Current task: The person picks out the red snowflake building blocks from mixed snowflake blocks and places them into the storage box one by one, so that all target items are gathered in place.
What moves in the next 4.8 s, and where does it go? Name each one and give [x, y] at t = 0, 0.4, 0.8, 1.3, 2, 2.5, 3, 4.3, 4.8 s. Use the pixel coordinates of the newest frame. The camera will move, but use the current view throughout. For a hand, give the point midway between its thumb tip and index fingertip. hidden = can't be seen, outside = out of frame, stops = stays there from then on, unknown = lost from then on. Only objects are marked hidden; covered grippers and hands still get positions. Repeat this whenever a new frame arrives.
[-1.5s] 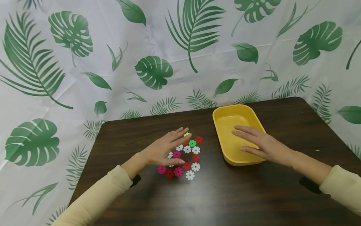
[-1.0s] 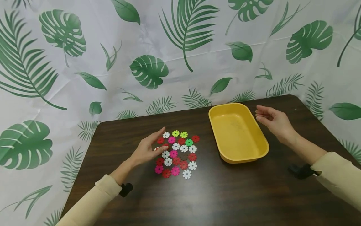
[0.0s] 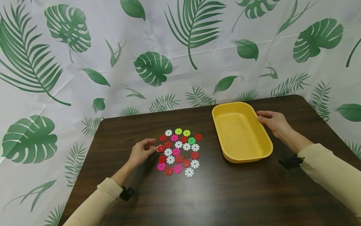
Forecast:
red snowflake block: [161, 148] [161, 148] [161, 147] [161, 147] [161, 147] [161, 147] [161, 147] [165, 142] [180, 131]
left hand: [158, 144] [160, 146] [162, 146] [163, 148] [164, 148] [164, 148] [164, 147] [164, 139] [181, 130]

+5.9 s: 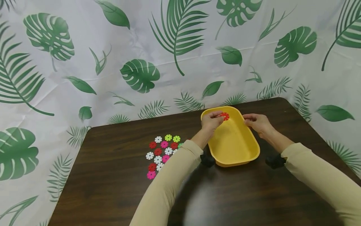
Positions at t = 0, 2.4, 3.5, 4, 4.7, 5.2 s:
left hand: [225, 115] [228, 119] [234, 114] [220, 114] [177, 128] [157, 135]

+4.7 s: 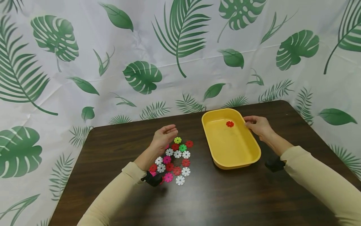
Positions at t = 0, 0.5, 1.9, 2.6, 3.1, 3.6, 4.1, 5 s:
left hand: [178, 129] [159, 136] [155, 144] [156, 145] [157, 145] [156, 146] [157, 145] [160, 138]

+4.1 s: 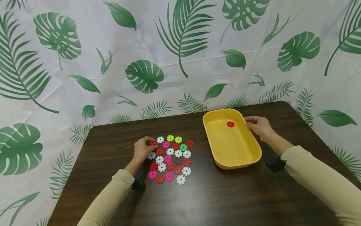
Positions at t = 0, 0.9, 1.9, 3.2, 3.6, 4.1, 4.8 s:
red snowflake block: [154, 144] [157, 139] [218, 126] [236, 122] [234, 128] [235, 131] [235, 132]
left hand: [158, 144] [161, 138] [220, 124] [236, 122] [234, 127] stops

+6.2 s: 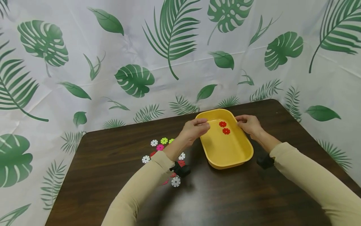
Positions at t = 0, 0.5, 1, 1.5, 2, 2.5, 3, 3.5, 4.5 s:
left hand: [210, 123] [184, 131] [168, 144] [157, 154] [149, 163] [149, 168] [150, 169] [150, 168] [151, 162]

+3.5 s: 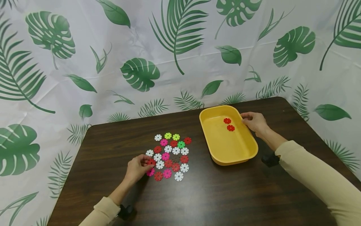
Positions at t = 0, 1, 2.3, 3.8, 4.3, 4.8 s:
red snowflake block: [151, 163] [152, 159] [216, 130] [235, 133] stops
left hand: [154, 163] [154, 157] [217, 128] [235, 133] stops

